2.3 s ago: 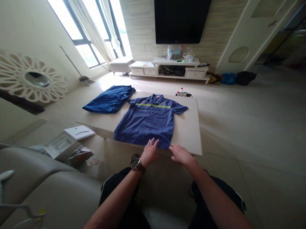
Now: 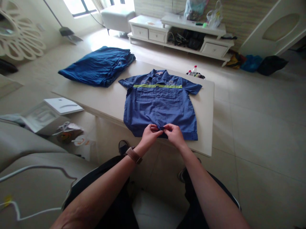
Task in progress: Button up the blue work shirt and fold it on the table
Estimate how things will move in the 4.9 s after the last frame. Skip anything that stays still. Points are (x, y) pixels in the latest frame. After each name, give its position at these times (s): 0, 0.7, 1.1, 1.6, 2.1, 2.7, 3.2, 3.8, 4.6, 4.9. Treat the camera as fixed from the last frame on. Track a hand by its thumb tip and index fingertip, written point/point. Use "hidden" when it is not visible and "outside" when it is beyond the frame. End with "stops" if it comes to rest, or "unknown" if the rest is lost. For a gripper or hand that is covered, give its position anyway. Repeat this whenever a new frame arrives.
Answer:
left hand: (163, 132)/(157, 127) (160, 133)/(160, 124) (158, 130)/(155, 122) (158, 133)/(155, 117) (158, 134)/(157, 119) (153, 129)/(153, 113) (156, 132)/(157, 119) (159, 134)/(160, 124) stops
right hand: (163, 129)/(162, 129) (165, 127)/(164, 128) (162, 128)/(161, 129) (163, 129)/(161, 128) (163, 129)/(160, 129) (157, 125)/(160, 127) (162, 127)/(159, 128) (161, 128)/(163, 130) (159, 129)/(164, 130) (162, 128)/(167, 131)

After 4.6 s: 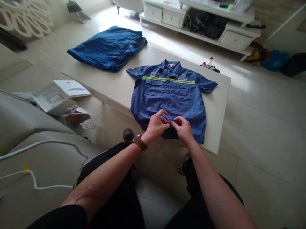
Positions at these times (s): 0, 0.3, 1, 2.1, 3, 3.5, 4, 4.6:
blue work shirt with yellow stripe: (168, 98) (168, 99) (167, 98) (167, 99) (166, 103) (167, 106) stops
left hand: (169, 125)/(169, 117) (169, 125)/(170, 116) (167, 122)/(167, 113) (168, 125)/(170, 116) (167, 122)/(163, 118) (165, 121)/(166, 121) (169, 123)/(170, 122) (165, 121)/(169, 121)
right hand: (169, 121)/(173, 123) (172, 120)/(176, 124) (170, 122)/(172, 122) (173, 121)/(176, 122) (181, 126)/(173, 120) (186, 116)/(188, 120) (172, 122)/(170, 124) (173, 122)/(172, 123)

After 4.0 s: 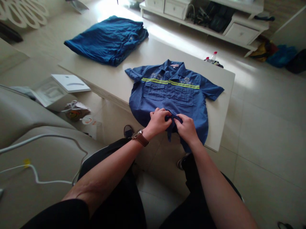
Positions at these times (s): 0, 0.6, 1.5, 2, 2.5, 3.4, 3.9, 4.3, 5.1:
blue work shirt with yellow stripe: (169, 102) (168, 102) (168, 103) (169, 104) (168, 109) (170, 112) (170, 112) (170, 111) (172, 114)
left hand: (170, 119)/(172, 118) (167, 117)/(171, 117) (167, 119)/(172, 118) (169, 122)/(174, 121) (169, 123)/(166, 120) (169, 123)/(172, 121) (168, 122)/(171, 123) (168, 123)/(171, 124) (168, 130)/(172, 131)
right hand: (174, 118)/(172, 120) (175, 118)/(173, 120) (175, 117)/(174, 119) (180, 117)/(183, 120) (180, 122)/(180, 119) (173, 125)/(172, 120) (175, 123)/(171, 122) (174, 121)/(173, 123) (182, 123)/(177, 118)

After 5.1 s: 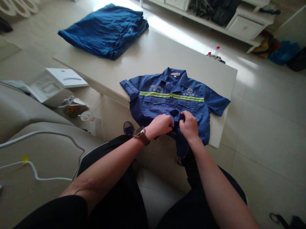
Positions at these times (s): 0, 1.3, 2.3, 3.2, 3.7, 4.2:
left hand: (169, 127)/(172, 129) (171, 120)/(172, 117) (172, 118)/(174, 123) (170, 116)/(174, 119) (169, 116)/(174, 118) (169, 121)/(174, 124)
right hand: (183, 120)/(177, 116) (178, 115)/(178, 118) (179, 116)/(177, 117) (176, 116)/(175, 116) (187, 118)/(185, 112) (179, 119)/(176, 118)

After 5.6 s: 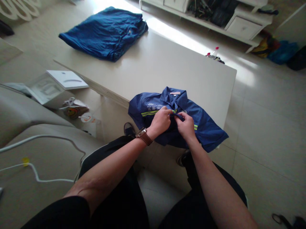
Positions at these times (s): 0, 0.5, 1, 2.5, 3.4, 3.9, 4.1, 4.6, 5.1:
blue work shirt with yellow stripe: (175, 120) (175, 120) (175, 120) (175, 121) (175, 122) (177, 122) (171, 123) (175, 127) (248, 119)
left hand: (168, 116)/(173, 118) (169, 117)/(174, 119) (168, 116)/(173, 119) (169, 113)/(174, 113) (172, 116)/(178, 116) (172, 115)/(176, 114) (155, 107)/(154, 100) (153, 107)/(151, 104) unknown
right hand: (175, 115)/(175, 117) (177, 115)/(177, 119) (173, 115)/(173, 115) (174, 116)/(178, 112) (178, 115)/(181, 116) (188, 110)/(186, 114) (193, 119)/(194, 114) (207, 124)/(206, 123) unknown

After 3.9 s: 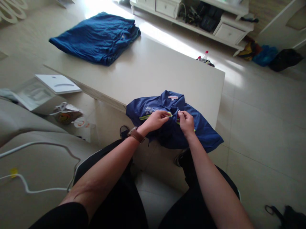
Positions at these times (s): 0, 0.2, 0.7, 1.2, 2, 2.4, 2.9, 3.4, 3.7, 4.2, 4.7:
blue work shirt with yellow stripe: (172, 123) (166, 124) (170, 128) (229, 119) (186, 182) (186, 78) (173, 78) (168, 87) (167, 88) (170, 92) (171, 91)
left hand: (166, 117)/(170, 116) (150, 110)/(149, 103) (147, 110)/(145, 107) unknown
right hand: (181, 111)/(179, 115) (187, 120)/(188, 115) (199, 124)/(198, 123) unknown

